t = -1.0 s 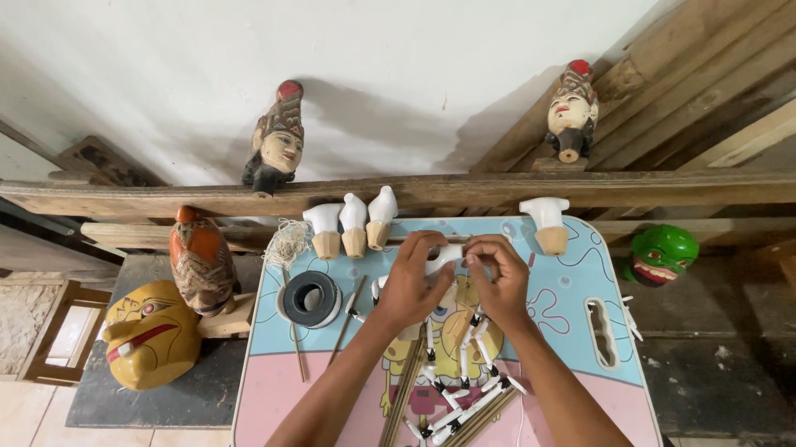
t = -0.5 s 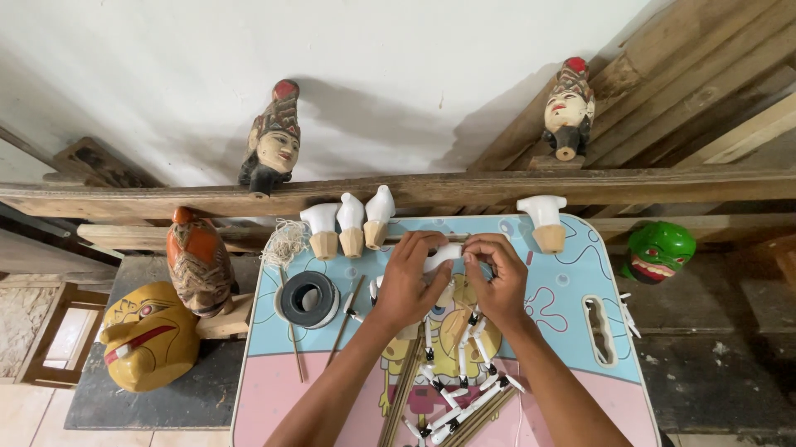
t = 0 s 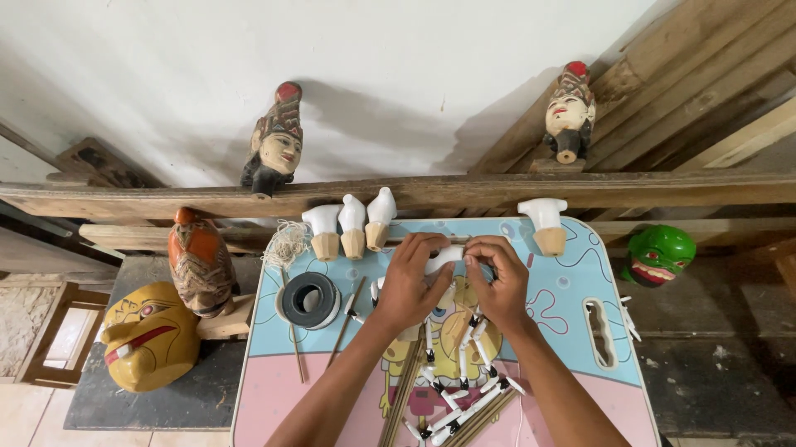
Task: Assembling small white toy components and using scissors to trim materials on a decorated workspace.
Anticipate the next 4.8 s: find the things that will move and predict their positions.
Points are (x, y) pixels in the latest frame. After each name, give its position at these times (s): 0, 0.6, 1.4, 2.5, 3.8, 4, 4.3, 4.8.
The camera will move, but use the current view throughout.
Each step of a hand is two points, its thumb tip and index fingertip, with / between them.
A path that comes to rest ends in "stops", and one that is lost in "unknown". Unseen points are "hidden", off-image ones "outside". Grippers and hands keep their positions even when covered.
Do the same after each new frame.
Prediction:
left hand: (450, 261)/(451, 246) (451, 261)/(450, 245) (451, 262)/(448, 245) (461, 270)/(442, 260) (461, 270)/(442, 258) (461, 270)/(442, 257) (461, 268)/(441, 253) (463, 272)/(439, 249)

